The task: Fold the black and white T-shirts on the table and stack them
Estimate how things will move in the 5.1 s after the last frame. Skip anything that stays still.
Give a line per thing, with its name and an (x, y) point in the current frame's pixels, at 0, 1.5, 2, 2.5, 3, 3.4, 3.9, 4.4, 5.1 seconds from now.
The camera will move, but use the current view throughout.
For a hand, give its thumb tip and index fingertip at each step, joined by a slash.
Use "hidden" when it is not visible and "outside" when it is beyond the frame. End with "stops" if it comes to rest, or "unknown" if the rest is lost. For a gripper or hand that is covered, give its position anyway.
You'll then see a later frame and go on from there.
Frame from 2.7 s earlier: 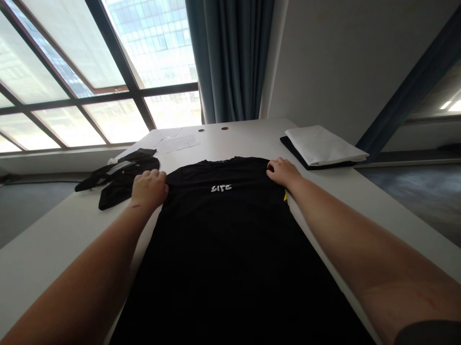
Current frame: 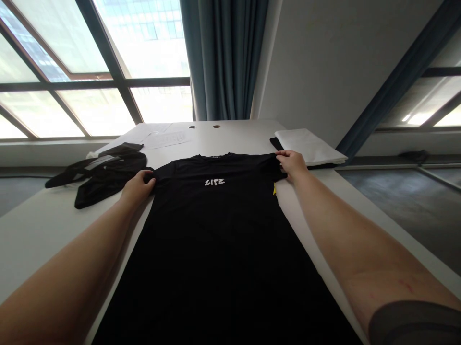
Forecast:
right hand: (276, 158)/(274, 154) (271, 169)/(274, 168) (276, 166)/(271, 157) (278, 164)/(281, 155) (257, 170)/(265, 163) stops

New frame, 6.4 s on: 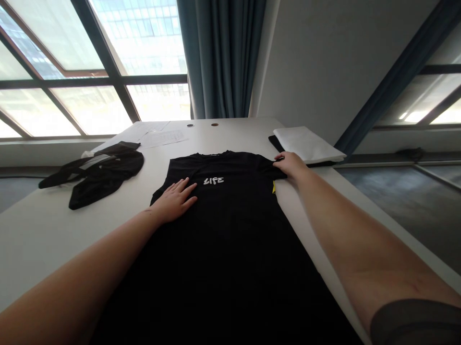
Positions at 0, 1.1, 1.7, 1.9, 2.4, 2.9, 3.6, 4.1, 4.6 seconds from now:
right hand: (275, 165)/(275, 160) (273, 160)/(277, 149) (272, 161)/(270, 158) (269, 157)/(266, 149) (235, 187)/(229, 169) (239, 171)/(242, 163) (233, 167)/(238, 156) (231, 181)/(229, 170) (240, 208)/(235, 192)

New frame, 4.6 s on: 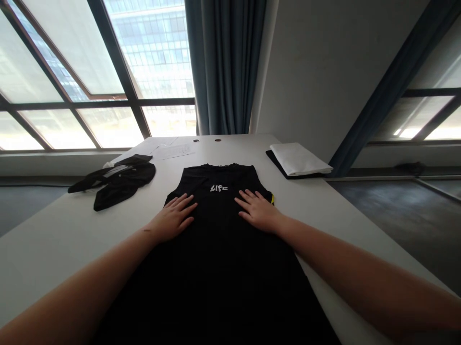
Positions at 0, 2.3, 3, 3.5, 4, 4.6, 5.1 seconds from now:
black T-shirt with white and yellow print: (219, 244) (199, 255) (230, 245) (226, 240) (229, 236) (230, 238) (233, 242)
left hand: (193, 218)/(197, 204) (105, 337)/outside (188, 324)/(195, 305) (190, 329)/(203, 276) (197, 327)/(215, 295) outside/(340, 342) outside
right hand: (239, 213)/(235, 199) (185, 168)/(187, 167) (213, 175)/(215, 170) (201, 175)/(204, 168) unknown

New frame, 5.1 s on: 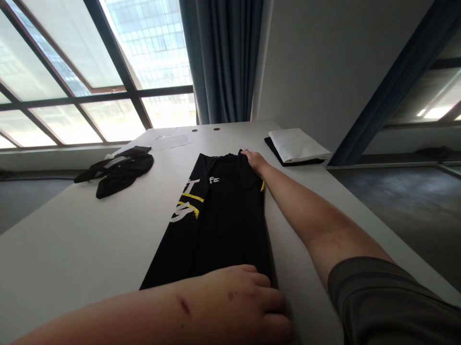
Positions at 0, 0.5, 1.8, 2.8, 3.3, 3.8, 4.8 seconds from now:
black T-shirt with white and yellow print: (216, 225) (204, 228) (205, 212) (205, 213) (204, 210) (212, 204) (215, 206)
left hand: (275, 343)/(271, 333) outside/(183, 334) (163, 271)/(189, 258) (165, 273)/(187, 274) (177, 233)/(181, 235) (187, 210)/(192, 201) (208, 189)/(206, 192)

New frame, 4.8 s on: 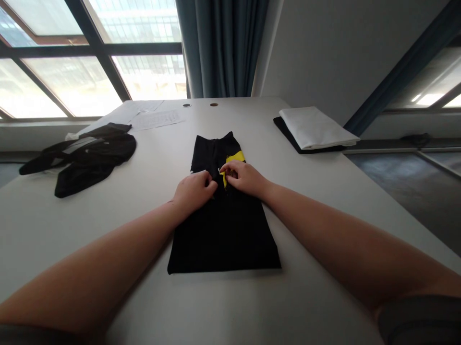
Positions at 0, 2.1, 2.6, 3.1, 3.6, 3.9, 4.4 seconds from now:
left hand: (212, 183)/(210, 187) (197, 129)/(193, 131) (188, 180)/(200, 174) (190, 165)/(193, 159) (191, 161)/(194, 159) (190, 156)/(196, 156) (211, 180)/(211, 181)
right hand: (229, 177)/(221, 173) (236, 128)/(237, 130) (254, 174)/(241, 174) (248, 157)/(240, 157) (247, 156)/(243, 158) (253, 155)/(241, 154) (249, 165)/(242, 167)

